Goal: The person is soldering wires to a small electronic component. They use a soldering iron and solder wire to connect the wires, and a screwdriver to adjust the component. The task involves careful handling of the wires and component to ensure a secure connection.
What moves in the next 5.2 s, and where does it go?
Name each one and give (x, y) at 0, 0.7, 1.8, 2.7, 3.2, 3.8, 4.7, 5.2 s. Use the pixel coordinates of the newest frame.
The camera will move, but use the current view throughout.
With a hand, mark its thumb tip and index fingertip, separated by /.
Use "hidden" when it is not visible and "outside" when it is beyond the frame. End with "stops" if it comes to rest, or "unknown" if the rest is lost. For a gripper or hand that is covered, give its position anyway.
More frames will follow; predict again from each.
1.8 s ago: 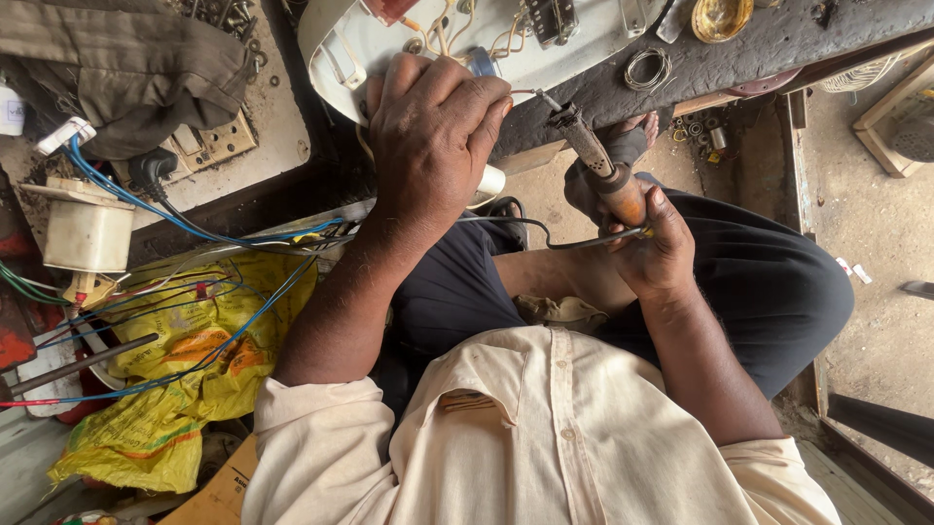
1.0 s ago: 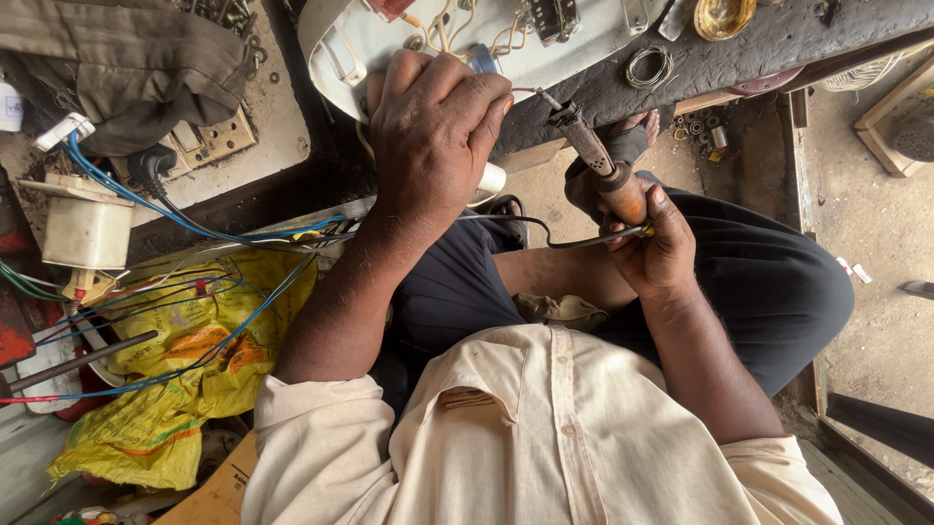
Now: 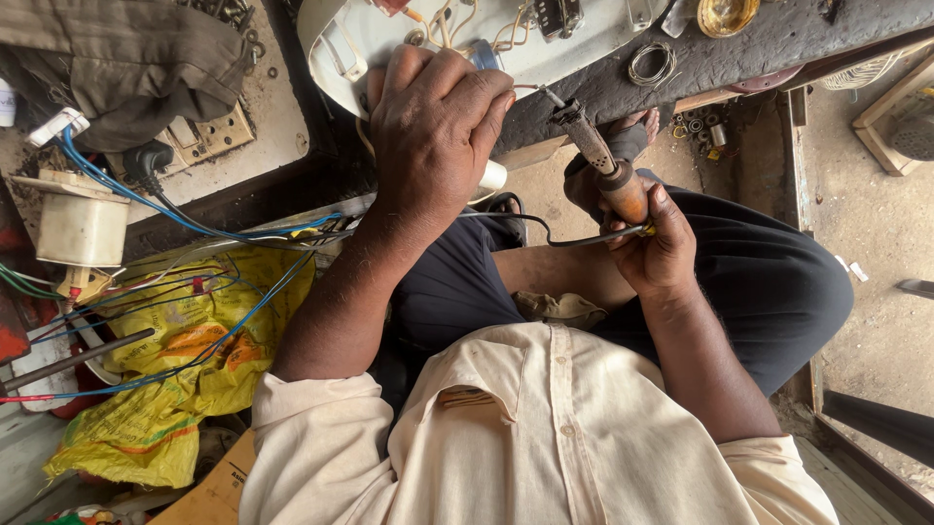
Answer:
wooden-handled soldering iron: (604, 163) (606, 163) (605, 164) (606, 166) (606, 167) (606, 167) (637, 183) (642, 182)
left hand: (515, 95)/(502, 89) (516, 95)/(503, 89) (515, 97)/(503, 90) (517, 96)/(503, 94) (514, 99)/(502, 97) (511, 101)/(500, 100) (495, 93)/(484, 97) (496, 94)/(486, 98)
right hand: (665, 188)/(624, 177) (665, 188)/(625, 179) (666, 188)/(624, 178) (666, 190)/(625, 179) (666, 190)/(626, 179) (666, 190)/(624, 177) (673, 261)/(732, 226) (678, 261)/(736, 226)

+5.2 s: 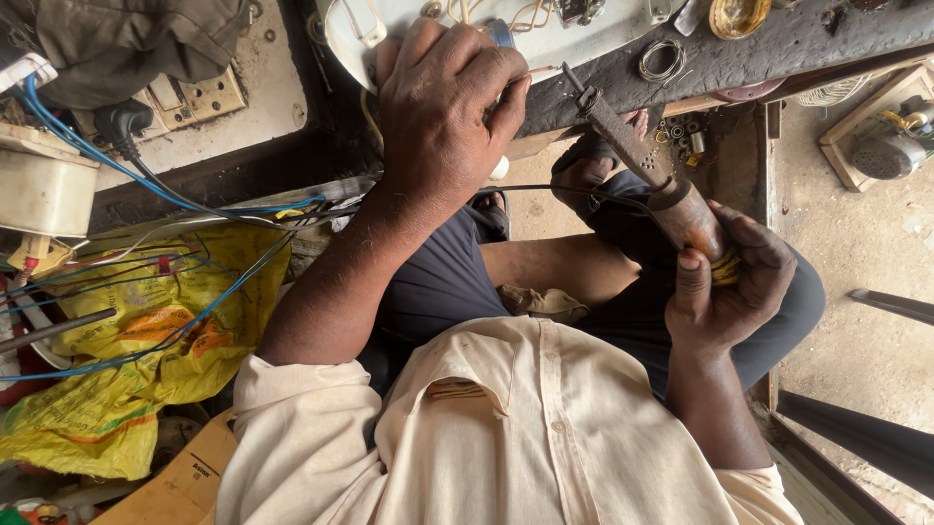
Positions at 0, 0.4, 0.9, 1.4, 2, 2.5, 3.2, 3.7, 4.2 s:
wooden-handled soldering iron: (655, 179) (653, 181) (650, 178) (676, 183) (696, 178) (681, 153) (667, 148) stops
left hand: (524, 75)/(515, 79) (521, 75)/(514, 79) (522, 76)/(513, 79) (527, 79)/(514, 79) (508, 26)/outside (509, 28)/(510, 0) (509, 29)/(504, 1) (513, 32)/(502, 5) unknown
right hand: (688, 260)/(743, 229) (680, 261)/(743, 230) (677, 259)/(744, 229) (700, 271)/(775, 238) (714, 277)/(805, 241) (690, 252)/(793, 234) (676, 247)/(783, 225) (677, 252)/(785, 225) (672, 247)/(783, 217)

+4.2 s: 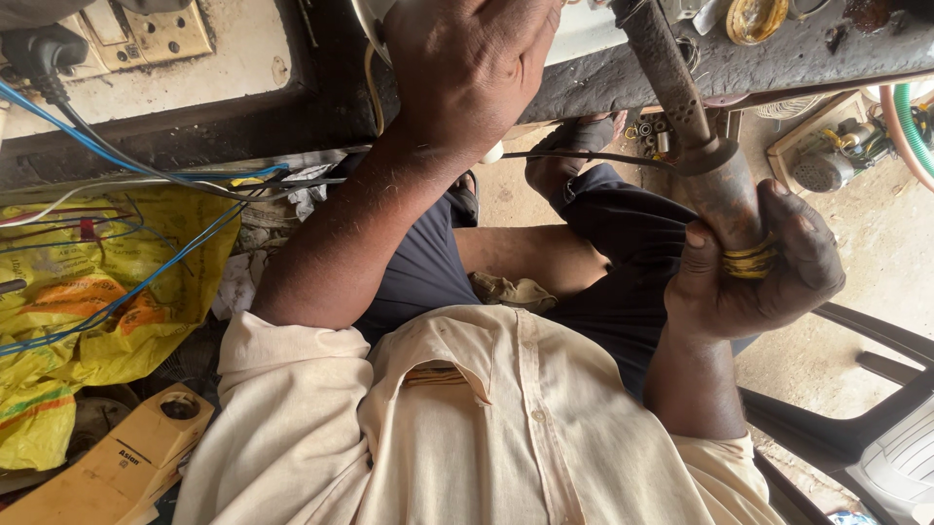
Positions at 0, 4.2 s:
wooden-handled soldering iron: (696, 140) (653, 138)
right hand: (691, 246)/(800, 225) (636, 203)/(693, 203)

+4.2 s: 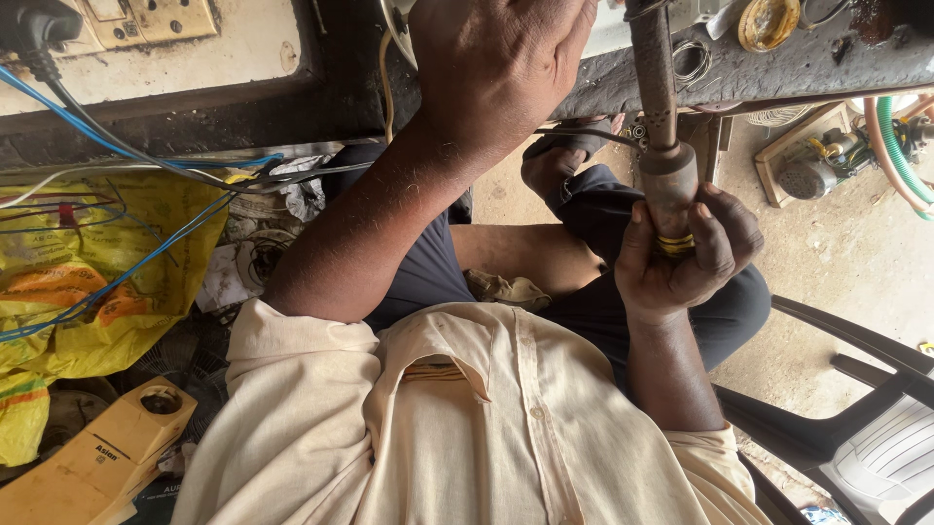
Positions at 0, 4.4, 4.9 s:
wooden-handled soldering iron: (661, 140) (706, 170) (715, 172)
right hand: (640, 205)/(699, 207) (673, 242)/(756, 238) (677, 245)/(762, 241)

